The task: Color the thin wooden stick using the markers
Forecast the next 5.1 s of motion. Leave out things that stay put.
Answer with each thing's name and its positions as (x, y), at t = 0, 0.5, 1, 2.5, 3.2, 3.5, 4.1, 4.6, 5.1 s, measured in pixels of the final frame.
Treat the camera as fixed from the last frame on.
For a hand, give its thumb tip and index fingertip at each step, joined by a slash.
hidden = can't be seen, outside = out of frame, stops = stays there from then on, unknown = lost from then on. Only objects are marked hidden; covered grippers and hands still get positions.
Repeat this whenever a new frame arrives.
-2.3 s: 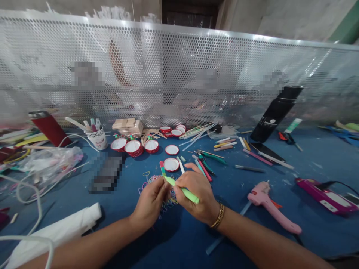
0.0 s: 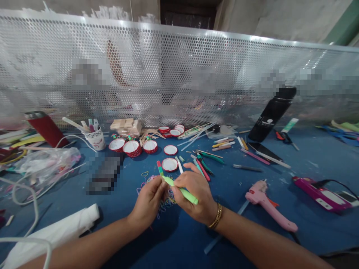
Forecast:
light green marker: (181, 189) (179, 189) (180, 187) (182, 186) (180, 189) (182, 186) (180, 190) (183, 185) (188, 183)
right hand: (175, 187)/(175, 189) (174, 187)/(175, 188) (174, 185)/(176, 188) (176, 184)/(176, 186) (175, 186)/(174, 188) (177, 184)/(177, 187) (176, 188)/(175, 189) (177, 184)/(178, 187) (181, 182)/(178, 178)

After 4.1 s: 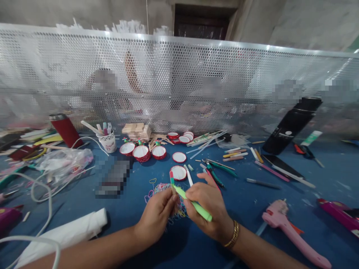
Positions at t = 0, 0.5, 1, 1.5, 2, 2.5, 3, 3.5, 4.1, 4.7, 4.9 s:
light green marker: (192, 203) (195, 198) (201, 196) (199, 207) (210, 204) (203, 206) (200, 205) (193, 207) (196, 202) stops
right hand: (188, 200)/(187, 202) (189, 195)/(190, 199) (193, 194)/(191, 190) (190, 201)/(188, 202) (200, 195)/(198, 194) (195, 202)/(194, 203) (194, 202)/(190, 201) (189, 206)/(186, 204) (191, 202)/(189, 201) stops

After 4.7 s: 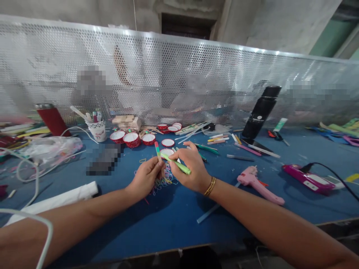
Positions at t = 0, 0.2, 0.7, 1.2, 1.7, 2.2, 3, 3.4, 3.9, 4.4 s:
thin wooden stick with red and green bands: (159, 153) (159, 152) (158, 152) (159, 153) (158, 152) (159, 154) (164, 159) (163, 163) (160, 156) (158, 153)
right hand: (172, 163)/(171, 162) (172, 163)/(171, 162) (172, 162)/(170, 161) (170, 163)/(169, 163) (171, 163)/(168, 163) (172, 163)/(169, 163) (175, 167)/(170, 160) (175, 171)/(172, 165) (175, 168)/(172, 166) (175, 162)/(173, 164)

